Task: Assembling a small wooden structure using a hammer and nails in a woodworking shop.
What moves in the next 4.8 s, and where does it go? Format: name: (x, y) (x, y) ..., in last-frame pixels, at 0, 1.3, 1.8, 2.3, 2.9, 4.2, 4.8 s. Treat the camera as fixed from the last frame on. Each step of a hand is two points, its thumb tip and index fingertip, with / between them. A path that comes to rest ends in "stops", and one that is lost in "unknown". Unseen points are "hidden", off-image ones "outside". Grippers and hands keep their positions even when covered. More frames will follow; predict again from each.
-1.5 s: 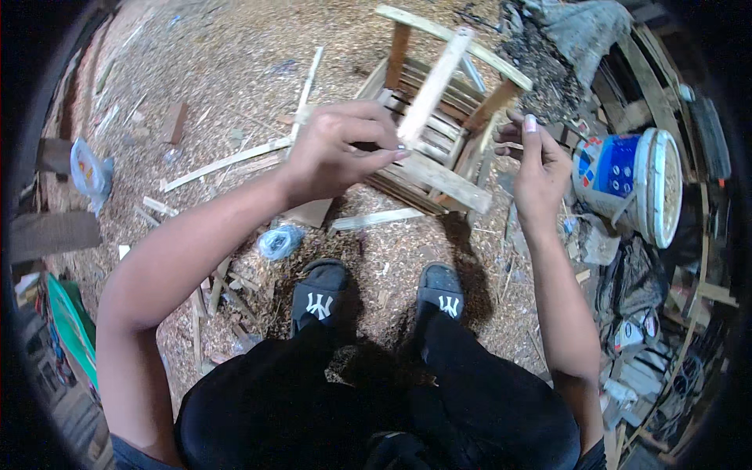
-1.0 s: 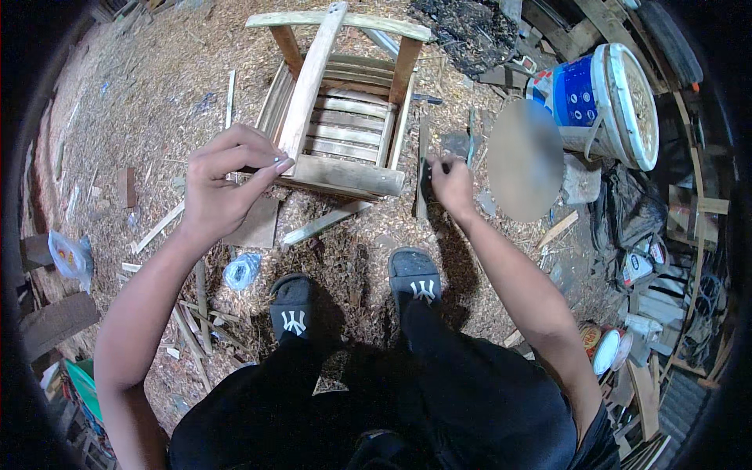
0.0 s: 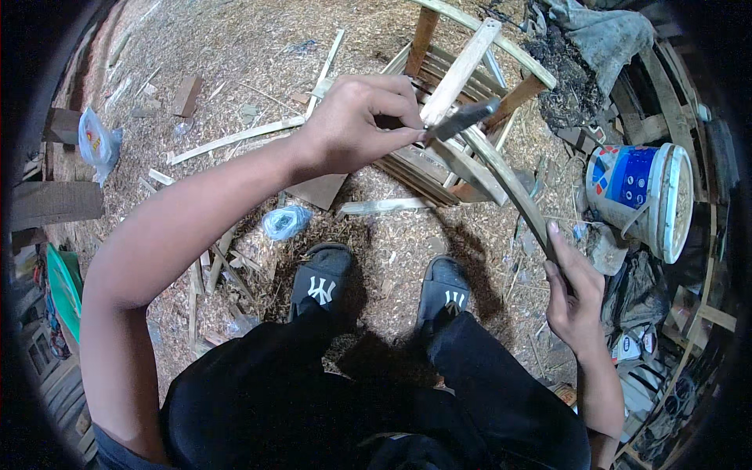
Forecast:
hammer with wooden handle: (505, 174) (500, 169) (509, 164) (523, 160) (530, 159) (501, 171) (491, 177)
left hand: (419, 134)/(408, 131) (416, 135)/(411, 129) (407, 136)/(412, 128) stops
right hand: (556, 263)/(556, 219) (553, 255)/(550, 207) (553, 256)/(549, 209) (557, 253)/(560, 211) (556, 254)/(563, 211) (548, 259)/(548, 212) (541, 261)/(538, 215)

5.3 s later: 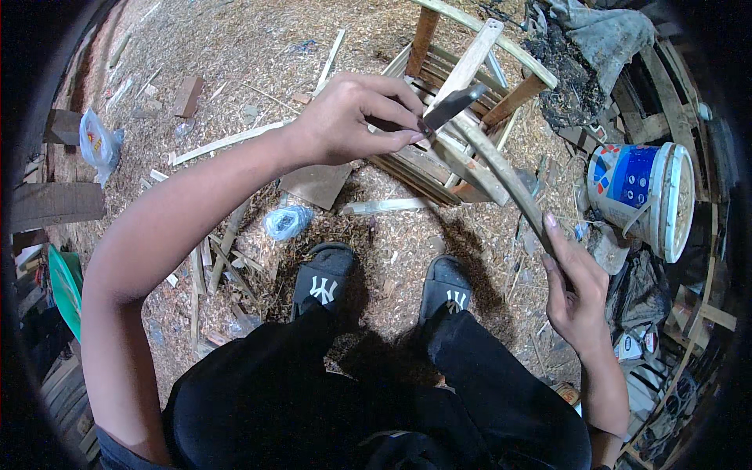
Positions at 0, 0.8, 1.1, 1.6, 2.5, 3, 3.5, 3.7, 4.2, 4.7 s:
hammer with wooden handle: (501, 169) (500, 171) (516, 162) (508, 167) (536, 152) (527, 156) (515, 165) (499, 174) (522, 157) (530, 161)
pale wooden slat: (463, 73) (463, 73) (463, 73) (463, 73) (463, 73) (463, 73) (463, 73) (463, 73) (478, 69) (459, 79)
left hand: (407, 137)/(417, 125) (407, 136)/(417, 129) (407, 136)/(415, 130) (405, 135)/(415, 132) (404, 135)/(411, 129) (405, 136)/(416, 130) (405, 136)/(416, 132) (405, 139)/(415, 132) (448, 88)/(446, 90) (453, 96)/(445, 97)
right hand: (549, 260)/(547, 213) (548, 260)/(546, 214) (552, 258)/(552, 213) (554, 258)/(555, 214) (559, 253)/(561, 213) (562, 253)/(566, 212) (556, 257)/(552, 214) (558, 259)/(553, 214) (560, 252)/(561, 208) (561, 252)/(565, 209)

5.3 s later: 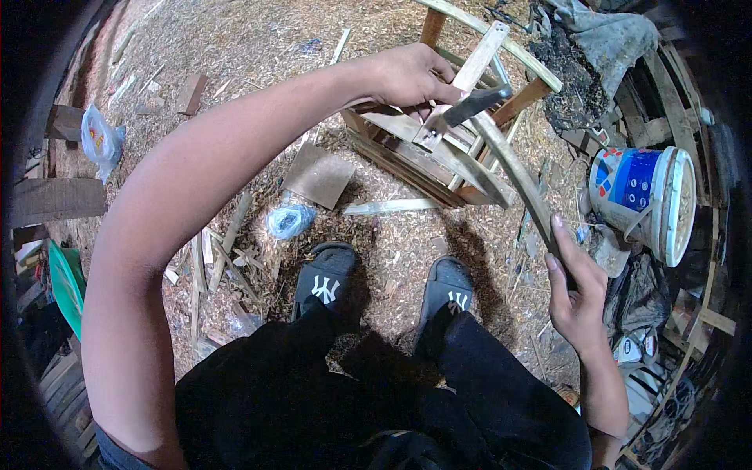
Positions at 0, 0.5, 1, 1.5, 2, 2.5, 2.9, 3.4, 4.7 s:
hammer with wooden handle: (513, 168) (535, 157) (509, 167) (527, 160) (516, 163) (497, 180) (497, 173) (547, 162) (500, 175)
left hand: (459, 98)/(451, 99) (463, 103)/(451, 102) (466, 102)/(451, 100) (474, 106)/(450, 100) (469, 106)/(450, 95) stops
right hand: (554, 258)/(556, 214) (565, 252)/(572, 212) (559, 259)/(558, 213) (563, 260)/(562, 213) (565, 260)/(567, 215) (561, 263)/(557, 219) stops

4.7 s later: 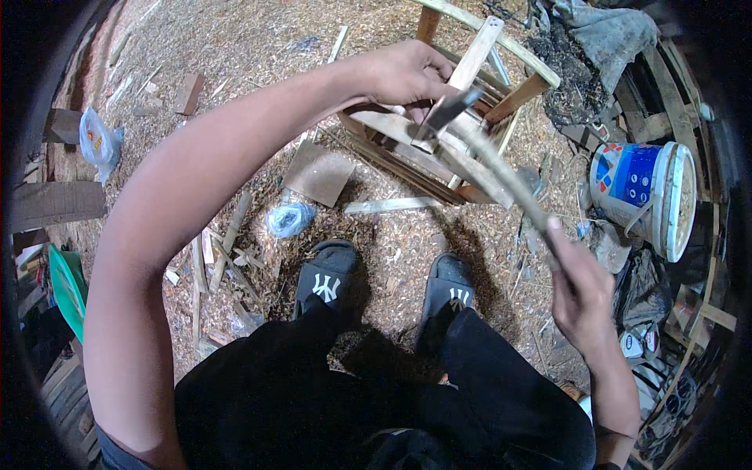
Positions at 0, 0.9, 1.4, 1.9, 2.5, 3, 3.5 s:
hammer with wooden handle: (503, 172) (537, 160) (505, 173) (495, 176) (528, 165) (503, 175) (495, 177)
right hand: (567, 262)/(566, 217) (570, 266)/(578, 220) (580, 267)/(575, 220) (567, 266)/(561, 221) (579, 273)/(578, 229) (570, 272)/(566, 225) (568, 269)/(563, 225)

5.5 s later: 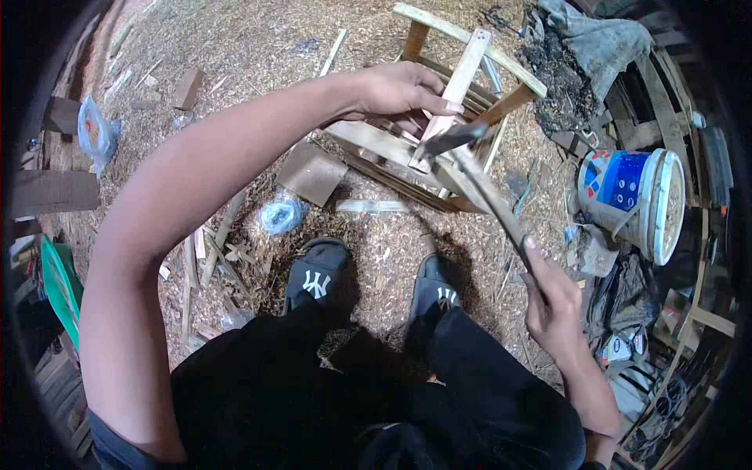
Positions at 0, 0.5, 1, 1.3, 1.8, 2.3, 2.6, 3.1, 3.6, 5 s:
hammer with wooden handle: (489, 194) (481, 212) (481, 207) (546, 157) (534, 144) (536, 140) (541, 142) (488, 222) (576, 188) (517, 204)
left hand: (460, 108)/(450, 112) (458, 93)/(461, 90) (463, 86)/(454, 65) (487, 102)/(467, 47) (480, 98)/(481, 45) (473, 92)/(469, 43) (477, 94)/(472, 44) (489, 77)/(477, 39) (491, 80)/(474, 43) (462, 155)/(423, 158)
right hand: (532, 282)/(526, 240) (521, 286)/(517, 247) (517, 278)/(518, 239) (510, 224)/(534, 194) (498, 186)/(508, 175) (503, 182)/(513, 171) (506, 181)/(514, 171) (517, 283)/(519, 246) (548, 289)/(552, 256) (529, 272)/(535, 239)

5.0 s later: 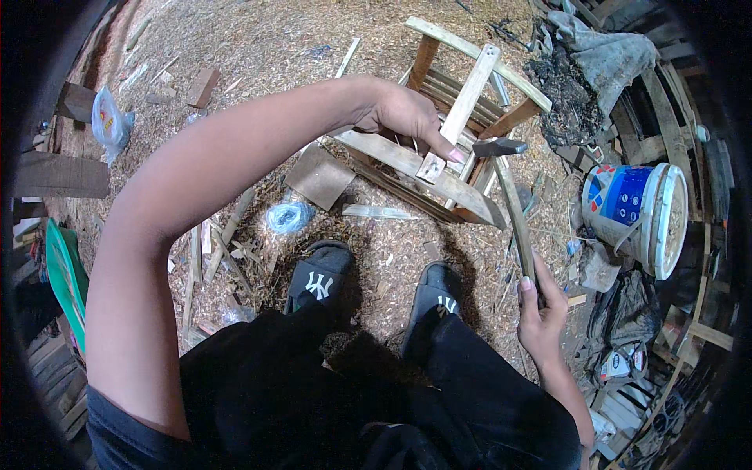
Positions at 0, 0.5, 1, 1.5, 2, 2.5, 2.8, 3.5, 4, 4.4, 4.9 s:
hammer with wooden handle: (516, 211) (517, 211) (487, 216) (518, 156) (522, 159) (525, 158) (524, 157) (525, 157) (528, 160) (521, 158) (553, 181)
left hand: (462, 163)/(425, 166) (466, 117)/(466, 127) (463, 85)/(469, 105) (467, 77)/(477, 87) (474, 81)/(482, 92) (483, 80)/(486, 82) (470, 74)/(469, 69) (479, 79)/(476, 75) (479, 77)/(471, 70) (471, 77)/(460, 70) (310, 96)/(313, 98)
right hand: (526, 279)/(533, 247) (528, 284)/(533, 251) (522, 283)/(528, 245) (486, 212)/(503, 202) (492, 207)/(497, 201) (493, 208)/(498, 203) (493, 206)/(497, 202) (493, 207)/(498, 201) (497, 205)/(500, 201) (500, 201)/(499, 198) (536, 219)/(533, 216)

